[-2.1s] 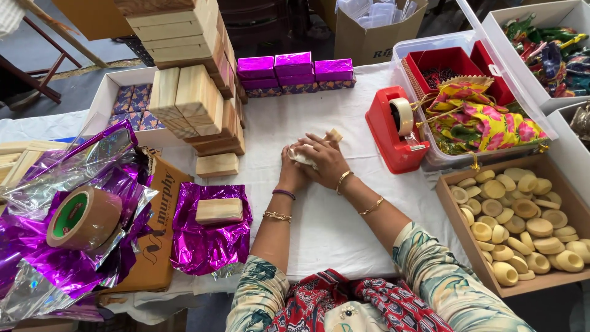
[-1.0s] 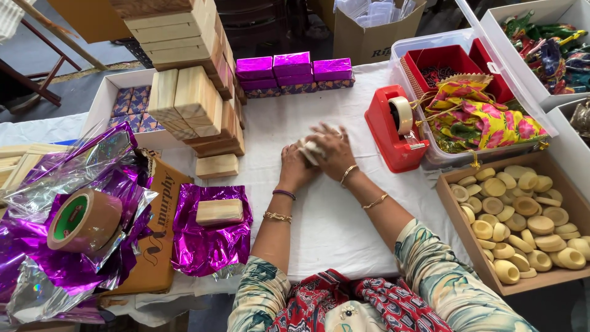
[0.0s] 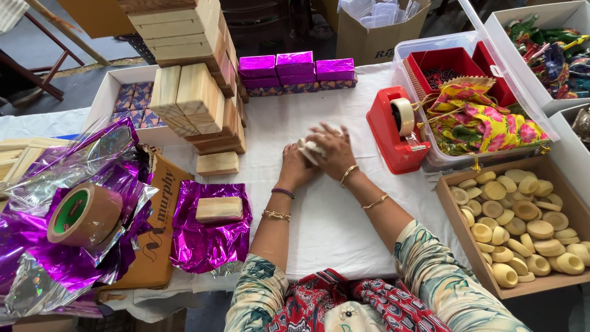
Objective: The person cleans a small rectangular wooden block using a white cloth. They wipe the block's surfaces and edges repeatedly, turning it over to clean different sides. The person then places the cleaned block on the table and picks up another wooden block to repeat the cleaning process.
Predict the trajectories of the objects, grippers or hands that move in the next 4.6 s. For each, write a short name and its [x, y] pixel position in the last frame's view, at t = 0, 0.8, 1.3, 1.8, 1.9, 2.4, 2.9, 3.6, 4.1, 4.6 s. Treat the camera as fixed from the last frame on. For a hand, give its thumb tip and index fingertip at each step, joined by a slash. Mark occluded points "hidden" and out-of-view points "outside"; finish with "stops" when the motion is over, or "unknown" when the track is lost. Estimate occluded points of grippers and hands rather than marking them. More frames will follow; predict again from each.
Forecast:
white cloth: [312, 147] [314, 145] [312, 148] [307, 154] [317, 142] [331, 133] [329, 134] [305, 151] stops
right hand: [306, 152]/[306, 142] [314, 145]/[315, 135] [311, 148]/[311, 138] [304, 154]/[303, 146] [310, 147]/[309, 140] [326, 134]/[324, 127] [325, 133]/[328, 126] [303, 152]/[303, 145] [308, 150]/[306, 143] [305, 155]/[306, 146]

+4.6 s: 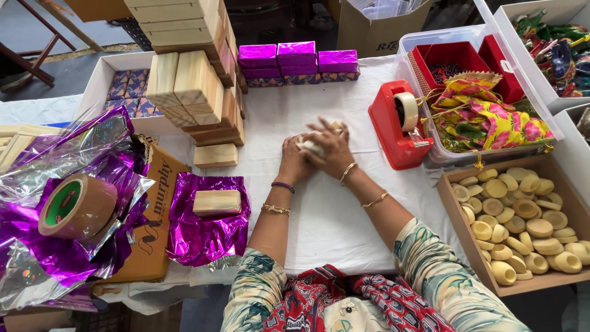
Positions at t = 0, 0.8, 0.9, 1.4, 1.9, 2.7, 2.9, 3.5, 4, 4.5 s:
white cloth: [310, 147] [318, 138] [330, 130] [323, 131] [325, 131] [326, 133] [314, 143] [327, 133] [329, 130] [335, 126]
left hand: [322, 158]/[315, 138] [324, 157]/[316, 138] [328, 156]/[319, 135] [324, 157]/[315, 135] [325, 157]/[317, 137] [325, 157]/[319, 136] [322, 158]/[316, 139] [326, 154]/[319, 140] [332, 168]/[318, 140] [327, 157]/[311, 137]
right hand: [307, 148]/[307, 139] [310, 143]/[309, 135] [319, 133]/[320, 125] [313, 136]/[313, 129] [314, 138]/[315, 130] [320, 132]/[323, 124] [305, 146]/[305, 139] [318, 135]/[318, 128] [322, 130]/[325, 124] [329, 128]/[331, 122]

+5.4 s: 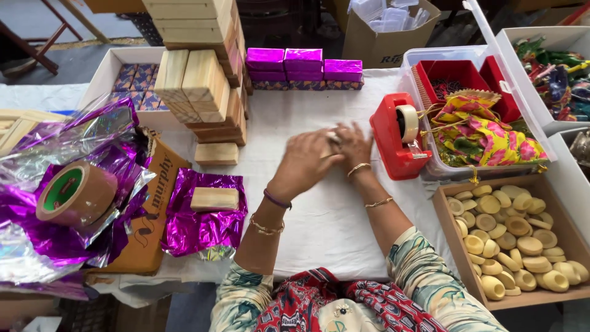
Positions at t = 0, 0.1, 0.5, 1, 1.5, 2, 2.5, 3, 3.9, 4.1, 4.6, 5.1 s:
white cloth: [335, 137] [332, 139] [320, 146] [315, 147] [319, 146] [311, 155] [314, 148] [312, 149] [336, 136] [315, 147] stops
left hand: [338, 161]/[325, 138] [372, 173]/[380, 140] outside [352, 251]/[353, 251] [329, 174]/[308, 124] [313, 158]/[305, 120] [323, 165]/[308, 123] [318, 161]/[308, 125] [328, 166]/[311, 124] [325, 164]/[311, 124] [326, 165]/[315, 127] [328, 168]/[317, 128]
right hand: [325, 145]/[328, 135] [330, 146]/[330, 136] [319, 152]/[317, 144] [314, 150]/[313, 144] [314, 148]/[314, 137] [308, 151]/[308, 143] [311, 148]/[311, 139] [311, 150]/[312, 140] [329, 136]/[330, 129] [313, 147]/[313, 138] [314, 148]/[315, 141] [318, 146]/[320, 141]

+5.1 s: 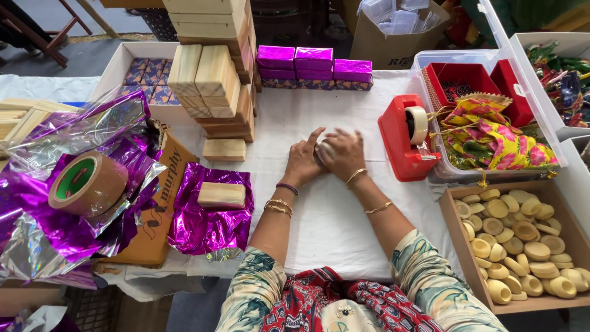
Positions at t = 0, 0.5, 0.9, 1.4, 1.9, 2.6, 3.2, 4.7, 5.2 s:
white cloth: [324, 149] [322, 150] [338, 142] [350, 134] [353, 136] [329, 145] [320, 151] [323, 146] [319, 146]
left hand: [335, 168]/[325, 128] [332, 167]/[324, 128] [336, 164]/[326, 129] [337, 167]/[325, 129] [337, 169]/[323, 124] [334, 165]/[321, 124] [334, 167]/[321, 124] [328, 159]/[321, 144] [326, 159]/[320, 146]
right hand: [325, 146]/[327, 140] [322, 147]/[326, 141] [335, 133]/[341, 132] [349, 134]/[348, 128] [351, 133]/[351, 128] [326, 144]/[327, 138] [321, 148]/[321, 142] stops

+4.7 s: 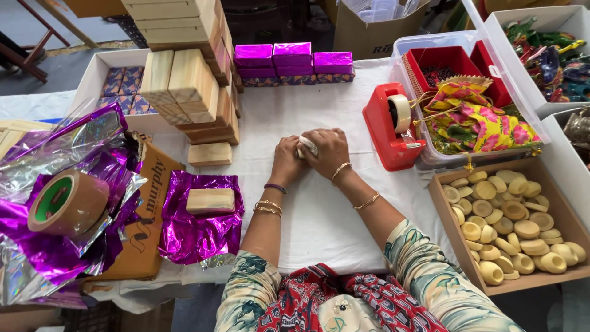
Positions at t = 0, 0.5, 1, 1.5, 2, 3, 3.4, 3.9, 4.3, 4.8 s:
white cloth: [308, 145] [304, 145] [310, 144] [327, 137] [323, 138] [326, 137] [335, 132] [330, 133] [317, 143] [341, 137]
left hand: [315, 157]/[307, 143] [313, 157]/[306, 145] [313, 159]/[306, 147] [323, 160]/[310, 146] [320, 159]/[310, 146] [323, 162]/[311, 147] [325, 162]/[312, 149] [322, 161]/[309, 147] [316, 159]/[308, 146] [329, 163]/[315, 139]
right hand: [302, 144]/[307, 136] [303, 147]/[306, 138] [308, 145]/[309, 137] [323, 134]/[326, 128] [318, 137]/[321, 129] [321, 137]/[324, 130] [328, 135]/[330, 128] [325, 136]/[325, 128] [314, 144]/[312, 137] [333, 128]/[334, 130]

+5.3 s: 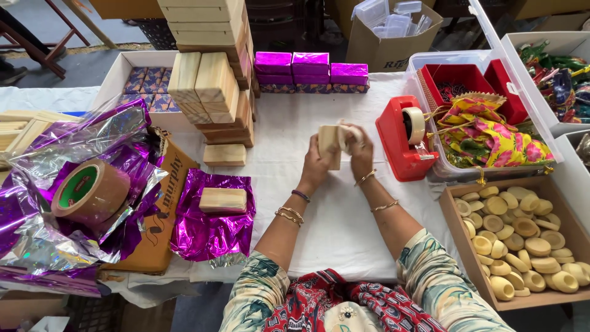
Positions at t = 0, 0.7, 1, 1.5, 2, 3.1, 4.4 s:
small wooden block: [329, 147] [295, 139] [338, 159] [334, 154] [321, 147] [298, 138] [334, 158]
white cloth: [349, 135] [307, 155] [350, 131] [343, 132] [334, 144] [317, 151] [345, 136]
left hand: [338, 145]/[330, 138] [287, 134]/[297, 129] [330, 148]/[325, 134] [329, 145]/[321, 131] [316, 140]/[306, 124] [293, 133]/[295, 135] [331, 145]/[336, 145]
right hand: [351, 130]/[346, 125] [305, 156]/[300, 138] [353, 128]/[350, 115] [351, 131]/[343, 122] [340, 140]/[334, 144] [309, 154]/[310, 137] [348, 138]/[345, 122]

